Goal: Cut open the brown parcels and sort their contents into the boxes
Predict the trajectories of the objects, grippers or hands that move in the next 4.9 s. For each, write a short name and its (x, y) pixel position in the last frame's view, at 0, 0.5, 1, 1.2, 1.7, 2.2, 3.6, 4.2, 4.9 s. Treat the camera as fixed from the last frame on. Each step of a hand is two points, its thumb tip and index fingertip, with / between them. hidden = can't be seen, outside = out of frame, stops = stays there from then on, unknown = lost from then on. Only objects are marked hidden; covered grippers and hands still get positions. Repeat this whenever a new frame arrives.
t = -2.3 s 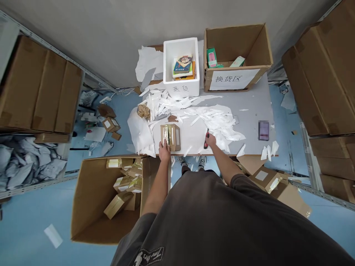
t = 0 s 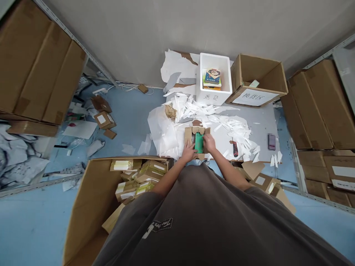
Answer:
small brown cardboard parcel: (197, 141) (196, 140) (193, 141) (195, 141) (193, 139) (191, 138) (185, 137) stops
green product box: (199, 143) (194, 146) (191, 146) (194, 141) (189, 138) (215, 139) (229, 139) (234, 140) (237, 142)
right hand: (204, 141)/(201, 139) (195, 139)/(193, 128) (194, 137)/(194, 132) (192, 146)/(198, 138) (188, 144)/(195, 131) (211, 142)/(218, 128) (217, 144)/(217, 135) (216, 145)/(215, 135) (221, 140)/(220, 135)

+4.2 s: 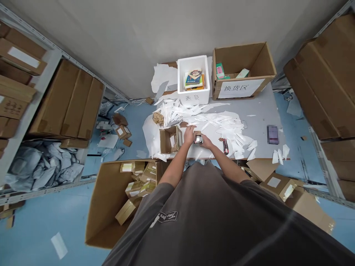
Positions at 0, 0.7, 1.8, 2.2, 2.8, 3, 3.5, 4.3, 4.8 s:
green product box: (198, 139) (196, 140) (194, 139) (182, 145) stops
pink tumbler: hidden (198, 138) (201, 133) (201, 124) (196, 113) (198, 110) (195, 110) (192, 109) (193, 111)
left hand: (195, 133)/(197, 128) (199, 140)/(197, 133) (201, 144)/(200, 132) (204, 134)/(197, 117) (200, 129)/(189, 105) (201, 129)/(187, 103) (202, 130)/(189, 102) (199, 130)/(186, 102) (198, 131)/(184, 103)
right hand: (200, 145)/(199, 134) (201, 139)/(201, 134) (203, 136)/(202, 128) (202, 119)/(204, 111) (193, 123)/(200, 98) (193, 122)/(204, 95) (192, 122)/(202, 95) (192, 125)/(197, 102) (191, 124)/(199, 101)

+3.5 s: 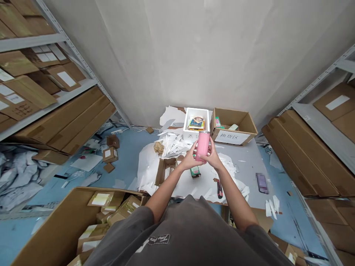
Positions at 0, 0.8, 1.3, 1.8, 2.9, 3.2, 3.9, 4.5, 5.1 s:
green product box: (195, 171) (195, 171) (195, 171) (195, 171) (196, 160) (195, 162) (198, 173) (198, 175) (200, 179)
pink tumbler: (202, 146) (200, 146) (200, 147) (202, 148) (208, 155) (207, 159) (203, 167) (200, 170) (200, 179)
left hand: (206, 164)/(198, 140) (204, 164)/(196, 139) (203, 164)/(194, 140) (203, 164)/(196, 140) (196, 161)/(193, 153) (193, 164)/(192, 157) (195, 179)/(198, 179) (201, 174)/(203, 165) (201, 178)/(199, 174)
right hand: (198, 156)/(208, 137) (199, 158)/(204, 140) (198, 157)/(205, 140) (199, 157)/(205, 141) (206, 155)/(211, 147) (207, 159)/(211, 153) (200, 169)/(206, 160) (197, 179)/(202, 167) (198, 184)/(201, 173)

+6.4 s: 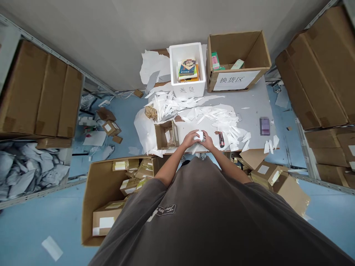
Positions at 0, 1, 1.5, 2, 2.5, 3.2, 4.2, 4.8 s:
small brown cardboard parcel: (166, 135) (166, 135) (166, 135) (166, 135) (166, 135) (166, 135) (211, 126) (330, 202)
green product box: (200, 137) (201, 135) (206, 115) (227, 58) stops
left hand: (200, 141)/(199, 138) (199, 138)/(195, 130) (200, 121)/(197, 110) (233, 54)/(225, 46) (217, 61)/(212, 52) (166, 145)/(166, 140) (205, 147)/(205, 146) (309, 201)/(308, 201)
right hand: (198, 142)/(200, 130) (197, 139)/(200, 132) (202, 118)/(207, 111) (238, 52)/(240, 51) (237, 62)/(242, 55) (163, 140)/(163, 138) (217, 148)/(218, 148) (319, 219)/(319, 218)

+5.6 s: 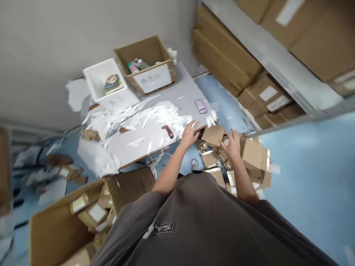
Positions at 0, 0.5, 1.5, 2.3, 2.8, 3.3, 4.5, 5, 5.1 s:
small taped brown parcel: (93, 215) (93, 215) (93, 215) (95, 218) (41, 237) (112, 155) (129, 139) (126, 131) (126, 132)
left hand: (197, 133)/(199, 123) (118, 185)/(108, 179) (99, 224)/(86, 233) (105, 219)/(91, 225) (52, 248)/(24, 248) (109, 165)/(101, 150) (128, 142)/(125, 135) (127, 136)/(123, 130) (128, 137)/(123, 130)

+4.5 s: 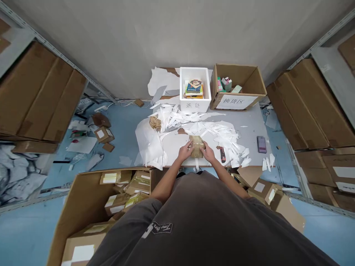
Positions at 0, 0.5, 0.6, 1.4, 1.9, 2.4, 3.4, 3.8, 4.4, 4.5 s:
red and black utility knife: (222, 154) (222, 154) (222, 154) (222, 154) (222, 154) (222, 154) (222, 154) (218, 148) (196, 145) (197, 147)
small taped brown parcel: (196, 146) (196, 137) (196, 138) (197, 144) (196, 138) (197, 144) (196, 146) (198, 147) stops
left hand: (194, 149)/(192, 140) (195, 142)/(191, 134) (196, 144)/(192, 135) (194, 154)/(191, 143) (193, 141)/(189, 135) (193, 142)/(189, 134) (195, 156)/(192, 138) (197, 157)/(193, 139) (200, 154)/(195, 139) (200, 154)/(195, 139)
right hand: (200, 148)/(201, 141) (199, 146)/(197, 137) (201, 145)/(198, 137) (200, 155)/(199, 145) (200, 142)/(201, 133) (202, 143)/(202, 135) (220, 154)/(222, 153) (217, 152)/(218, 149) (194, 150)/(196, 143) (196, 152)/(199, 146)

